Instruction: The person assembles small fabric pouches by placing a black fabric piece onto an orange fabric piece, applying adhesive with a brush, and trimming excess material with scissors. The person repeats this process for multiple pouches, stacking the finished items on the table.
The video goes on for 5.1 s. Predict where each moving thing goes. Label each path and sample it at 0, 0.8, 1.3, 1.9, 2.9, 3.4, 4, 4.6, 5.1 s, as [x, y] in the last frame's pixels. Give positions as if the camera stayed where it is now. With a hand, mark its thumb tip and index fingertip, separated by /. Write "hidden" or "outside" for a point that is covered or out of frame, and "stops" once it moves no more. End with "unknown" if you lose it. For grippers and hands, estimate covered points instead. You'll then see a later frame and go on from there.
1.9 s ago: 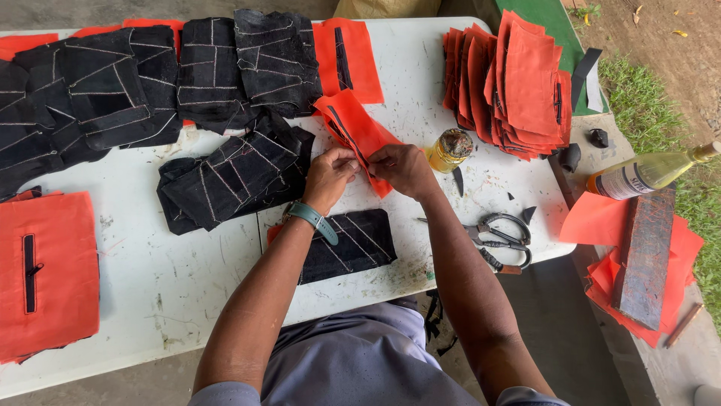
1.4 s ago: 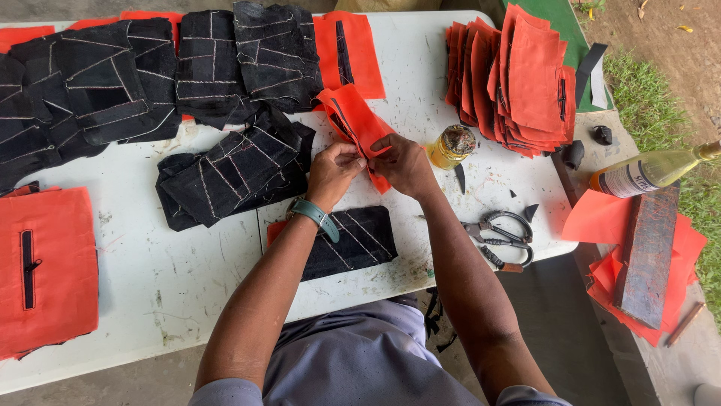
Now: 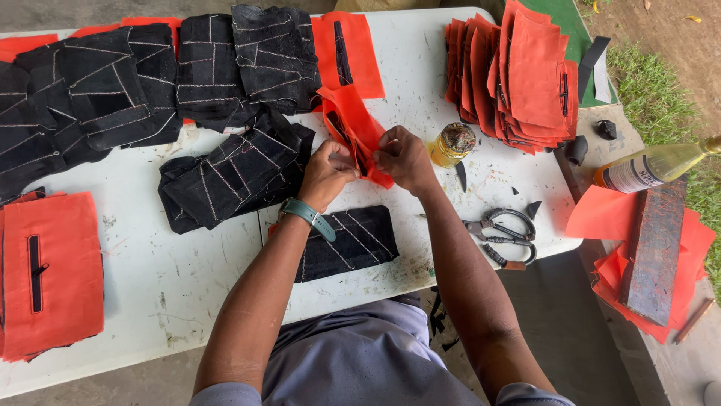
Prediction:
orange fabric panel with zipper: [360, 133] [406, 108] [424, 133] [339, 224] [333, 184] [323, 188] [326, 188] [314, 239] [315, 241]
orange fabric pieces with black zipper strip: [344, 129] [363, 133] [367, 140] [321, 131] stops
left hand: [360, 170]/[350, 151] [368, 161]/[367, 139] [349, 139]/[345, 125] [317, 214]/[331, 204] [279, 223]/[286, 208] [292, 217]/[290, 213] [260, 223]/[271, 211] [264, 271]/[239, 244] [267, 277]/[245, 248]
right hand: [376, 153]/[382, 147] [436, 114]/[444, 105] [458, 129]/[470, 110] [398, 199]/[406, 172] [397, 201]/[416, 143] [381, 209]/[398, 151] [390, 199]/[408, 151] [369, 243]/[381, 205] [371, 244]/[384, 208]

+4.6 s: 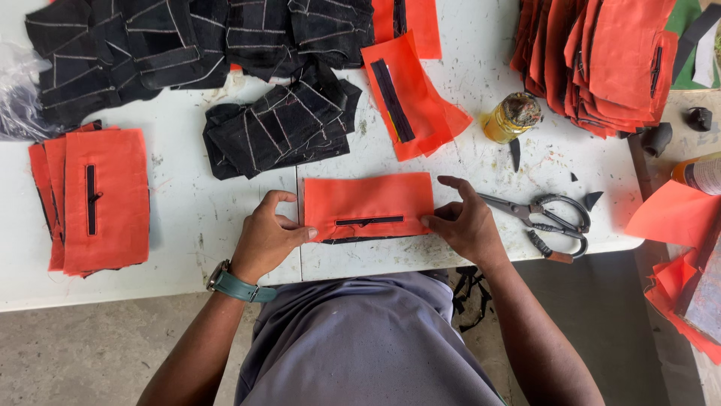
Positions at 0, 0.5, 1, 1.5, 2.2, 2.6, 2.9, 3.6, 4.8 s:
left hand: [315, 231]/[293, 200] [318, 237]/[299, 204] [316, 240]/[297, 205] [317, 240]/[298, 206] [319, 240]/[299, 205] [318, 239]/[300, 204] [316, 240]/[297, 204] [304, 249]/[330, 225] [286, 260]/[286, 238]
right hand: [425, 219]/[444, 181] [427, 221]/[446, 184] [424, 217]/[441, 183] [425, 217]/[440, 182] [425, 217]/[440, 183] [426, 216]/[438, 184] [425, 217]/[437, 184] [428, 227]/[423, 213] [459, 246]/[441, 222]

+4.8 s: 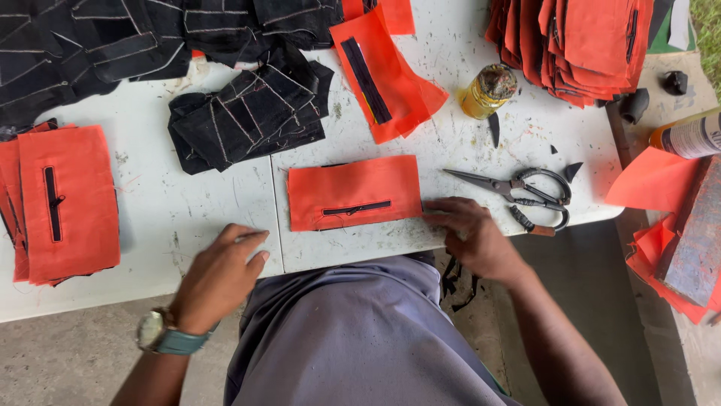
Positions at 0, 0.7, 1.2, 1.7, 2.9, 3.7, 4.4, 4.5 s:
left hand: [267, 252]/[266, 230] [336, 165]/[326, 165] [335, 164]/[319, 164] [336, 162]/[319, 148] [296, 167]/[269, 163] [328, 159]/[320, 147] [389, 217]/[399, 187] [386, 218]/[397, 190]
right hand: [443, 229]/[424, 205] [369, 167]/[371, 140] [370, 164]/[374, 142] [355, 180]/[352, 163] [318, 220]/[296, 191] [423, 152]/[438, 116] [419, 163]/[424, 144] [419, 164]/[425, 145]

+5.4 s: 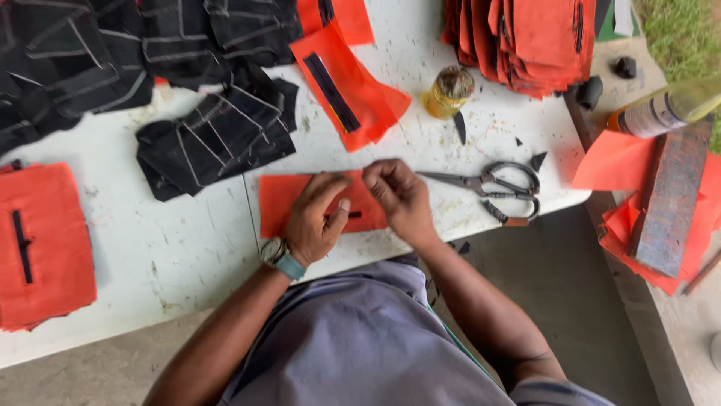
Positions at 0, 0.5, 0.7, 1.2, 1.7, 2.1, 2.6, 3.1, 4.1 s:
orange fabric panel with zipper: [324, 203] [327, 202] [328, 207] [327, 201] [333, 193] [331, 192] [335, 197] [364, 195] [355, 175]
small yellow glue jar: [449, 91] [449, 91] [449, 91] [452, 93] [383, 139] [399, 155] [389, 154] [390, 118] [372, 107]
left hand: [350, 199]/[350, 174] [317, 206]/[318, 170] [317, 211]/[298, 170] [353, 219]/[347, 183] [365, 223]/[348, 176] [363, 221]/[347, 173] [365, 224]/[350, 177] [366, 238]/[356, 185] [362, 238]/[348, 168]
right hand: [369, 180]/[369, 174] [338, 223]/[336, 180] [334, 226]/[338, 181] [439, 108]/[465, 62] [374, 165]/[376, 124] [397, 182]/[400, 144] [386, 174]/[390, 132] [387, 143]/[396, 98] [366, 131]/[373, 85]

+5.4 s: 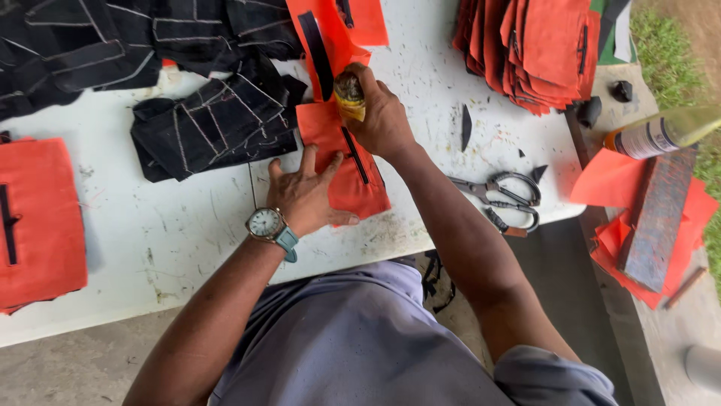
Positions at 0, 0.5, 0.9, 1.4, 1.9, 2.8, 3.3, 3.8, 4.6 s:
orange fabric panel with zipper: [342, 161] [315, 181] [336, 184] [331, 179] [333, 183] [378, 194] [378, 199] [382, 191] [372, 180]
small yellow glue jar: [350, 95] [385, 141] [376, 127] [388, 124] [411, 153] [390, 119] [391, 155] [407, 189] [425, 220]
pile of black patchwork fabric: [217, 122] [183, 145] [187, 150] stops
left hand: [357, 227]/[339, 152] [349, 213]/[328, 175] [373, 209]/[365, 172] [373, 202]/[356, 165] [374, 198]/[356, 159] [379, 225]/[369, 172] [380, 238]/[367, 167] [378, 244]/[366, 168] [376, 240]/[361, 165]
right hand: [348, 119]/[354, 75] [379, 162]/[384, 117] [367, 141]/[370, 97] [382, 160]/[381, 125] [404, 177]/[413, 132] [388, 140]/[387, 96] [392, 161]/[393, 120] [405, 200]/[409, 156] [419, 245]/[424, 206]

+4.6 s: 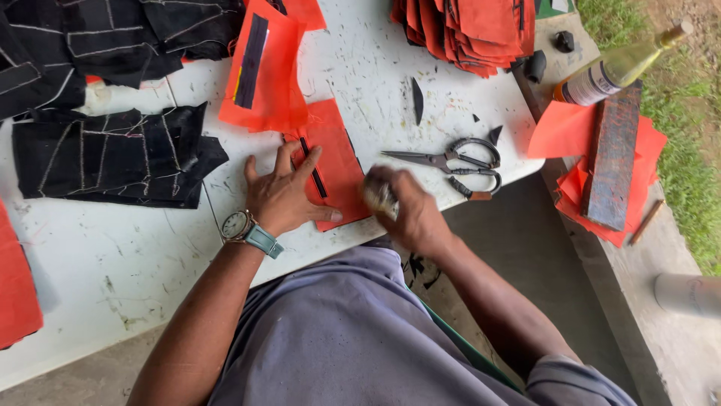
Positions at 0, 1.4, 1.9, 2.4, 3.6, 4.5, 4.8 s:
orange fabric panel with zipper: [328, 165] [305, 188] [289, 194] [292, 199] [285, 199] stops
small yellow glue jar: [381, 195] [370, 73] stops
large black-handled scissors: [453, 165] [453, 165] [446, 161] [450, 170] [362, 172] [303, 177] [351, 157]
left hand: [341, 223]/[315, 150] [297, 206]/[294, 180] [308, 189]/[305, 165] [320, 176]/[317, 176] [315, 194]/[311, 193] [310, 199]/[311, 192] [318, 211]/[314, 192]
right hand: [380, 221]/[377, 182] [364, 95]/[383, 26] [470, 178]/[464, 150] [441, 192]/[448, 176] [357, 192]/[369, 177] [322, 193]/[323, 165] [350, 172]/[361, 154]

